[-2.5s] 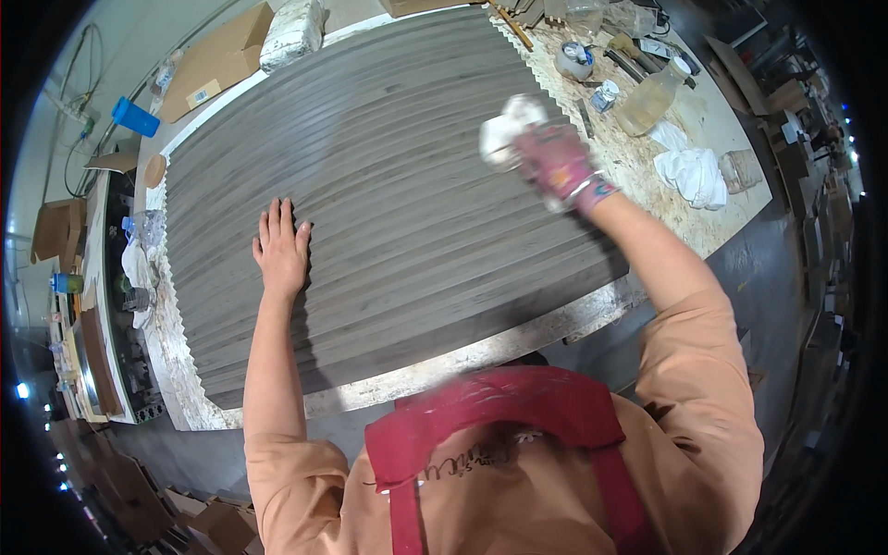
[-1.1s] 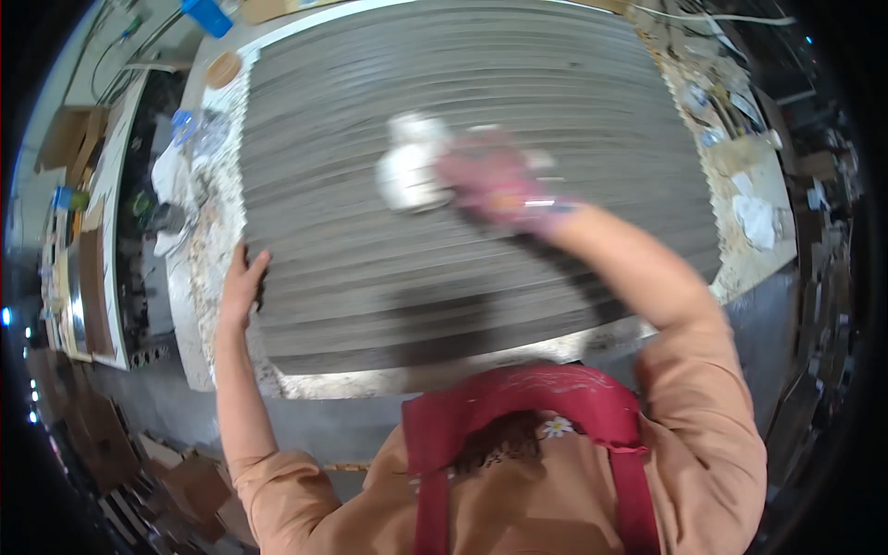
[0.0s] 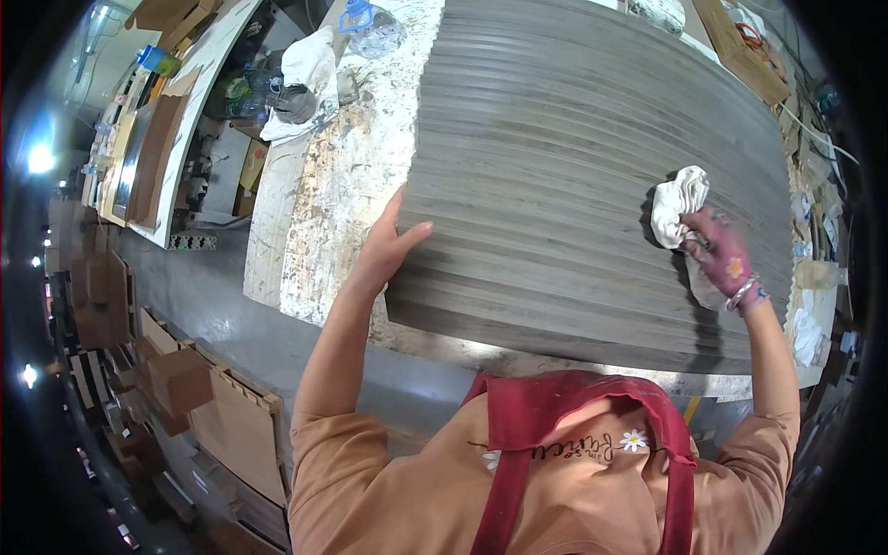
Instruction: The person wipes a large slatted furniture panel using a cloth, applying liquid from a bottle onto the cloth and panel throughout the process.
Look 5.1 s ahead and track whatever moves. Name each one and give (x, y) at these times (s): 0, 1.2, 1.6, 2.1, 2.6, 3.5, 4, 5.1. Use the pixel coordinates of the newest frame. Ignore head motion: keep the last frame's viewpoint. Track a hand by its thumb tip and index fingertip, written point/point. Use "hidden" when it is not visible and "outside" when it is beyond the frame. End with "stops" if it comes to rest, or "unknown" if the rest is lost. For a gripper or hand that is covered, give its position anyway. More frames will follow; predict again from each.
stained white wiping cloth: (680, 210) (750, 244) (791, 294) (790, 304) (794, 312) stops
large gray slatted panel: (590, 187) (590, 187) (590, 187) (590, 187) (590, 182) (634, 171) (683, 196) (716, 206)
left hand: (430, 227)/(417, 185) (581, 337)/(609, 269) (588, 354)/(619, 289) (600, 355)/(629, 294) (577, 360)/(608, 309) (582, 323)/(598, 277) (587, 41)/(585, 26) (665, 76)/(640, 62)
right hand: (689, 237)/(688, 214) (741, 280)/(745, 262) (784, 308)/(786, 303) (783, 320)/(797, 309) (773, 349)/(782, 341) (773, 332)/(786, 327) (643, 363)/(649, 350) (634, 362)/(623, 356)

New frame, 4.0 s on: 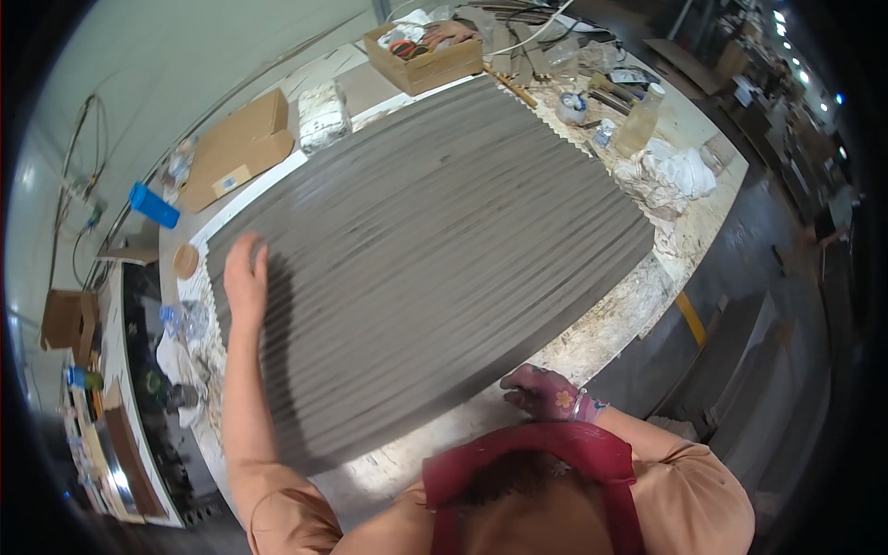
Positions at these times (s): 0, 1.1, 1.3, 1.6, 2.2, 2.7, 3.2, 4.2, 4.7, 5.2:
stained white wiping cloth: (647, 182) (647, 182) (647, 182) (647, 182) (635, 189) (351, 251) (457, 142) (539, 172) (321, 264) (343, 366)
large gray slatted panel: (423, 264) (444, 261) (453, 263) (470, 264) (453, 267) (401, 293) stops
left hand: (263, 251)/(256, 240) (354, 183)/(337, 189) (400, 154)/(384, 163) (394, 161)/(375, 173) (288, 225)/(279, 224) (300, 223)/(290, 221) (286, 238)/(276, 240) (536, 195)/(515, 165) (339, 312)/(324, 300) (397, 378)/(374, 358)
right hand: (511, 400)/(508, 387) (493, 412)/(492, 409) (493, 410)/(492, 404) (496, 402)/(493, 401) (644, 217)/(649, 191) (371, 266)/(348, 264) (497, 162)/(476, 137) (565, 200)/(549, 177) (559, 194)/(551, 170) (557, 190)/(550, 166)

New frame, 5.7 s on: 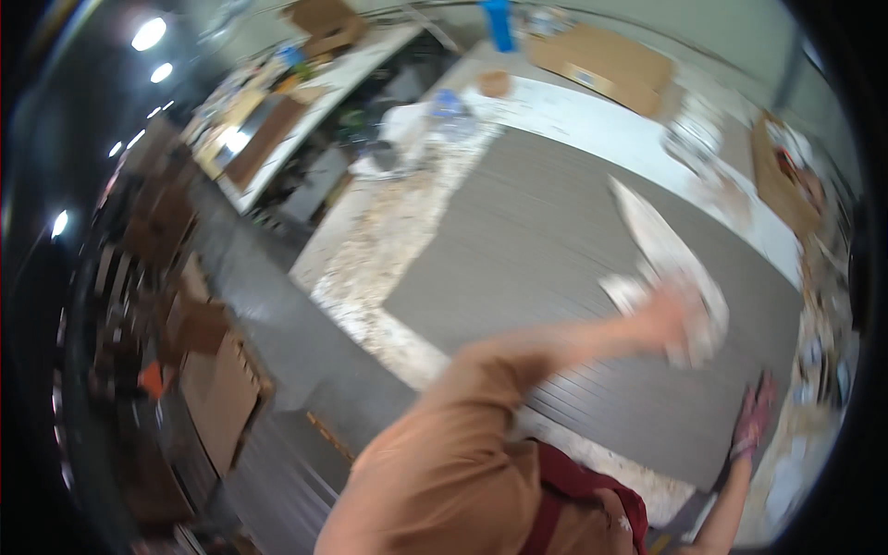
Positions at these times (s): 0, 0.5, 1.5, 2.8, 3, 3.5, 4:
stained white wiping cloth: (673, 284) (713, 293) (602, 251) (574, 511) (565, 503) (452, 554) (550, 515)
left hand: (675, 338)/(690, 309) (718, 343)/(735, 320) (593, 228)/(586, 237) (593, 528)/(582, 501) (538, 520)/(527, 496) outside/(528, 540) (449, 514)/(435, 498)
right hand: (753, 394)/(767, 375) (751, 395)/(767, 374) (773, 381)/(778, 359) (601, 498)/(597, 463) (599, 501)/(597, 469) (620, 514)/(629, 439) (613, 497)/(604, 490)

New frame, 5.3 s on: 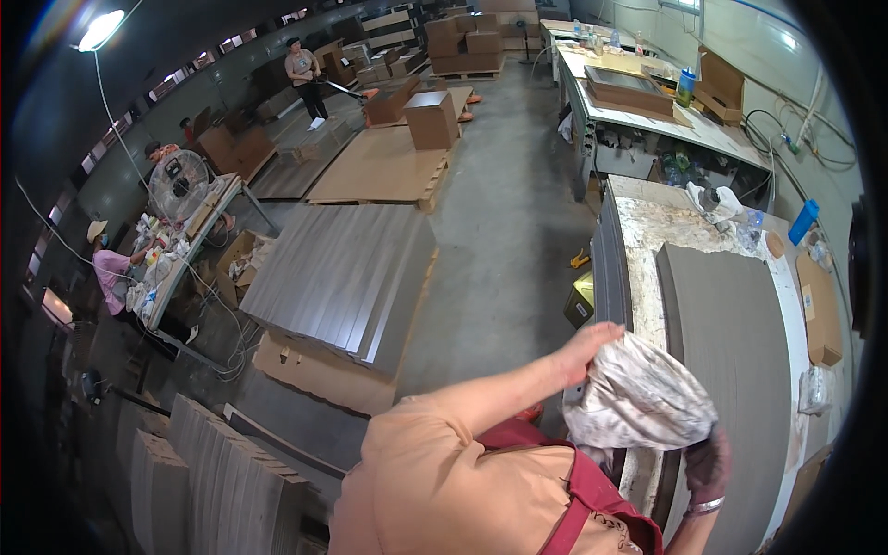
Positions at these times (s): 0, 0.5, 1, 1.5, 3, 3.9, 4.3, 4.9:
stained white wiping cloth: (641, 398) (649, 398) (647, 405) (653, 410) outside hidden hidden outside
left hand: (622, 331)/(627, 336) (681, 347)/(685, 352) (621, 339)/(651, 364) (672, 373)/(667, 378) (689, 548)/(686, 551) unknown
right hand: (721, 426)/(700, 415) (686, 412)/(665, 388) (698, 408)/(688, 390) (681, 451)/(678, 437) outside unknown

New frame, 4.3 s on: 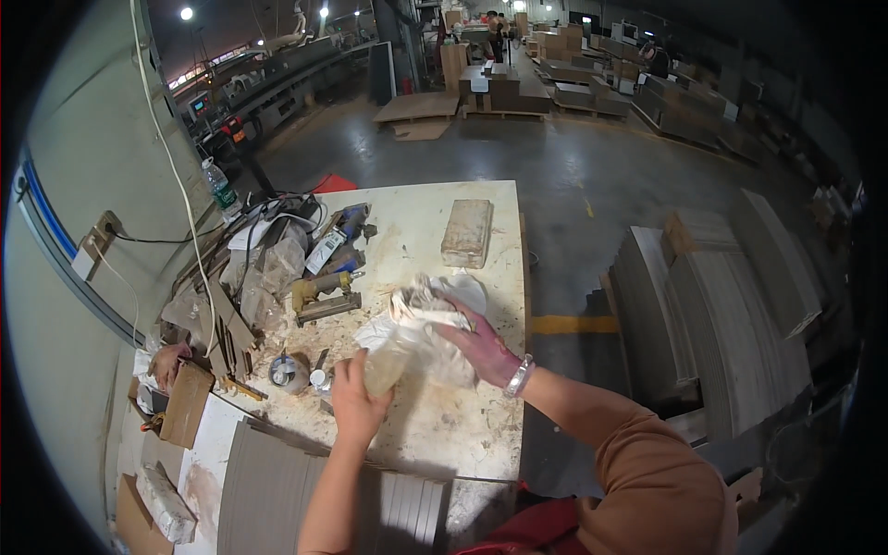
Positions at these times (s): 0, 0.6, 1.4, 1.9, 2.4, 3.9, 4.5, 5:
stained white wiping cloth: (433, 326) (463, 423) (463, 438) (454, 400) (486, 401) (445, 425) (411, 464) (401, 481)
clear bottle of yellowish liquid with white cap: (380, 369) (367, 459) (363, 473) (375, 399) (349, 393) stops
left hand: (388, 389)/(362, 352) (350, 456)/(366, 416) (354, 469)/(376, 435) (380, 422)/(354, 384) (351, 435)/(303, 406) outside outside outside
right hand: (433, 330)/(427, 301) (477, 385)/(449, 389) (472, 392)/(443, 398) (468, 351)/(438, 363) (505, 365)/(475, 375) (442, 422)/(424, 407) (435, 474)/(413, 472) (416, 478)/(390, 464)

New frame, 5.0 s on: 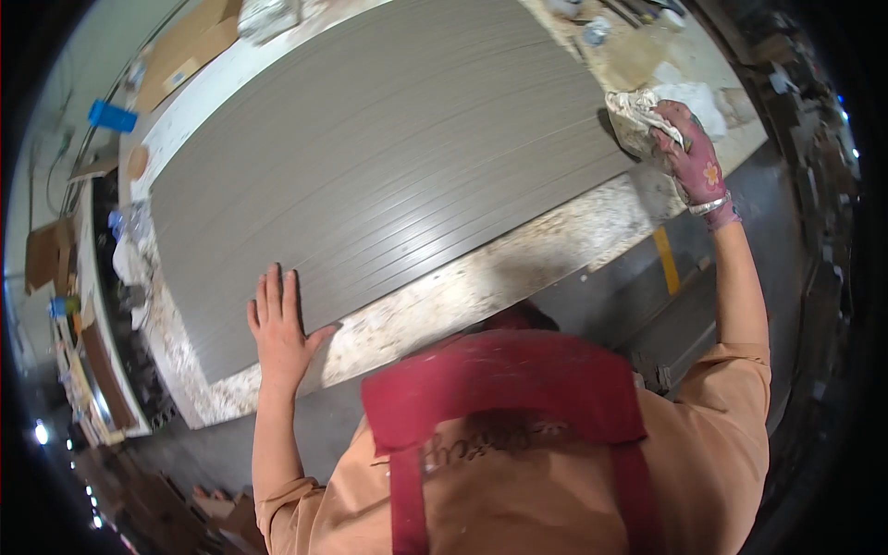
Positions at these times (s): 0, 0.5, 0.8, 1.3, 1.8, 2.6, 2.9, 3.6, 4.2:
stained white wiping cloth: (638, 122) (429, 198) (477, 146) (305, 265) (633, 131) (549, 141) (624, 93) (624, 126) (584, 133)
left hand: (331, 329)/(288, 273) (284, 352)/(234, 308) (276, 354)/(223, 320) (255, 365)/(210, 330) (308, 341)/(273, 297) (335, 329)/(318, 276) (364, 326)/(344, 270) (410, 294)/(414, 249) (404, 278)/(395, 217)
right hand: (657, 133)/(651, 105) (427, 250)/(394, 221) (471, 176)/(455, 144) (319, 263)/(296, 246) (630, 133)/(631, 113) (521, 178)/(514, 143) (625, 92)/(629, 78) (621, 146)/(612, 125) (559, 178)/(551, 139)

